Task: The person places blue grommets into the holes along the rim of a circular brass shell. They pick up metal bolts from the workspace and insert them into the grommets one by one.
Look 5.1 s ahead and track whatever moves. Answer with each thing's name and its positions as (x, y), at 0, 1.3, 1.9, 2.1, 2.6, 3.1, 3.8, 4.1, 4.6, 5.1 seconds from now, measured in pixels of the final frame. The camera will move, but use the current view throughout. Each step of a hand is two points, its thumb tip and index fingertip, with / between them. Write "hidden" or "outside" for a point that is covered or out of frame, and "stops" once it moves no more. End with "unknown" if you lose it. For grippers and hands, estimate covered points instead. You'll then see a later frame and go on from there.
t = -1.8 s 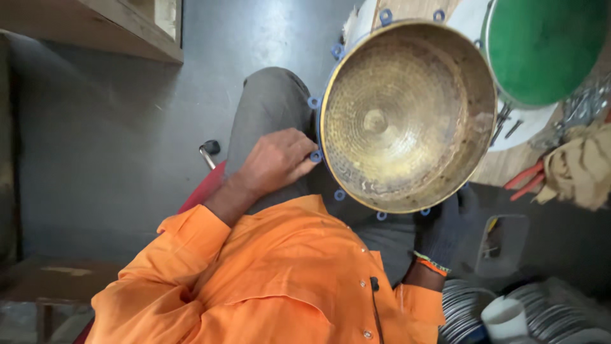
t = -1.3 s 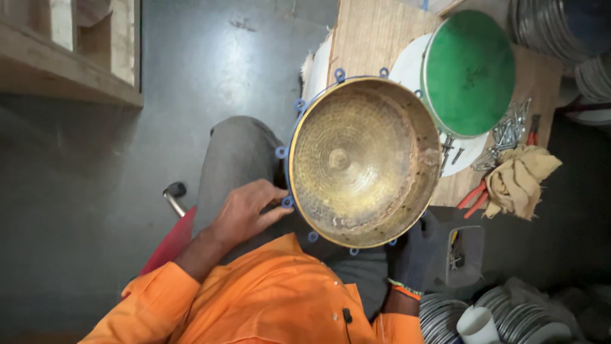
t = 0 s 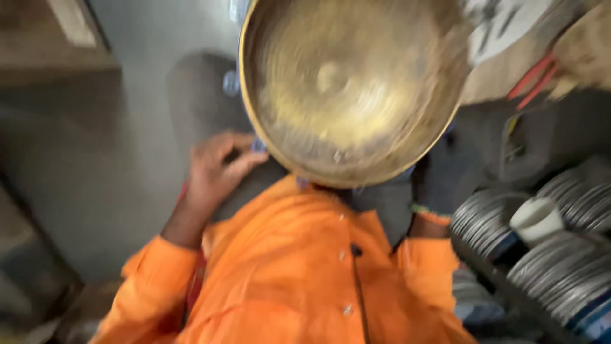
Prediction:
left hand: (263, 156)/(251, 144) (266, 148)/(255, 131) (260, 145)/(252, 133) (260, 144)/(252, 133) (254, 138)/(250, 129) (263, 147)/(253, 128) (260, 146)/(252, 133) (247, 126)/(248, 133) (295, 181)/(253, 123) (284, 170)/(250, 123)
right hand: (434, 128)/(435, 133) (428, 135)/(430, 132) stops

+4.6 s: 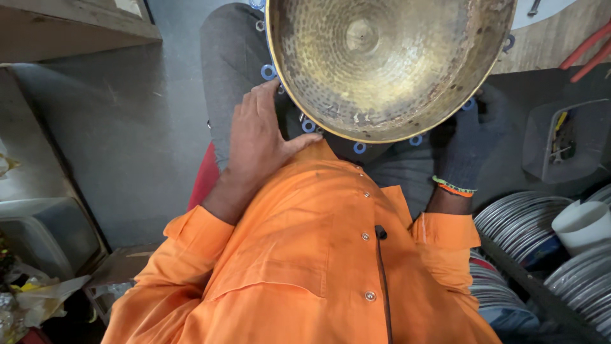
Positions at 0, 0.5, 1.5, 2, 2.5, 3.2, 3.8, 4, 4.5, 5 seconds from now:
blue eyelet ring of brass drum shell: (383, 43) (381, 43) (379, 48) (376, 52) (367, 53) (366, 44) (374, 42) (380, 49) (386, 46) (387, 48)
left hand: (319, 142)/(277, 76) (308, 132)/(275, 78) (286, 103)/(276, 87) (281, 101)/(272, 89) (272, 99)/(264, 89) (264, 96)/(255, 88) (264, 81)/(260, 73) (264, 75)/(268, 83) (306, 127)/(282, 71) (286, 103)/(278, 78)
right hand: (466, 96)/(469, 89) (463, 96)/(468, 90) (464, 99)/(466, 91) (460, 100)/(465, 93) (453, 117)/(456, 107) (444, 128)/(454, 119) (454, 113)/(459, 105) (449, 110)/(458, 100) (454, 108)/(462, 99) (456, 105)/(464, 98)

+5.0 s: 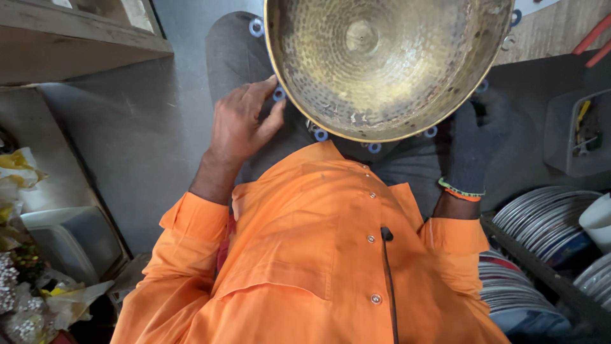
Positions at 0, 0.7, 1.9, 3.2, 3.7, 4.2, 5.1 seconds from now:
blue eyelet ring of brass drum shell: (384, 43) (379, 46) (378, 44) (366, 46) (369, 47) (373, 45) (375, 45)
left hand: (283, 105)/(273, 80) (282, 98)/(273, 81) (279, 95)/(270, 84) (273, 95)/(266, 89) (256, 75)/(263, 91) (295, 126)/(270, 78) (279, 105)/(268, 86)

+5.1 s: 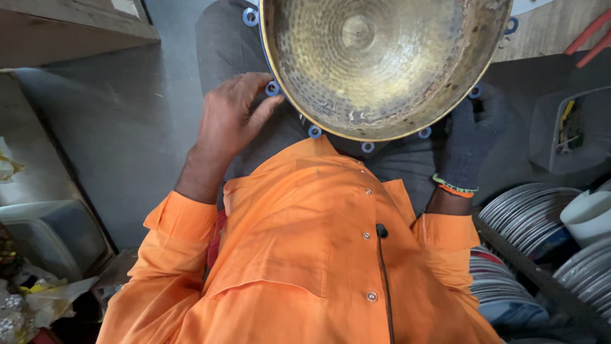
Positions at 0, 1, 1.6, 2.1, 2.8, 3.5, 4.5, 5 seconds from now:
blue eyelet ring of brass drum shell: (379, 40) (376, 39) (369, 44) (369, 47) (367, 39) (363, 34) (364, 31) (366, 27)
left hand: (280, 99)/(270, 80) (278, 98)/(268, 79) (276, 93)/(267, 85) (277, 94)/(265, 87) (274, 94)/(260, 87) (268, 96)/(255, 90) (265, 94)/(256, 87) (267, 92)/(257, 85)
right hand: (461, 95)/(466, 88) (459, 97)/(464, 88) (458, 99)/(465, 89) (457, 100)/(463, 90) (459, 103)/(463, 93) (456, 108)/(463, 100) (457, 108)/(467, 97) (457, 105)/(470, 95)

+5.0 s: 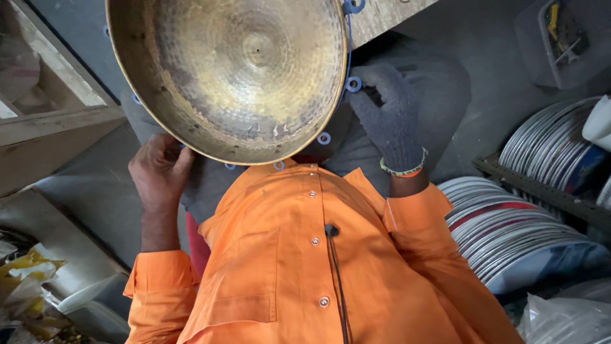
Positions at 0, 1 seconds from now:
right hand: (349, 88)/(354, 75) (362, 57)/(358, 43)

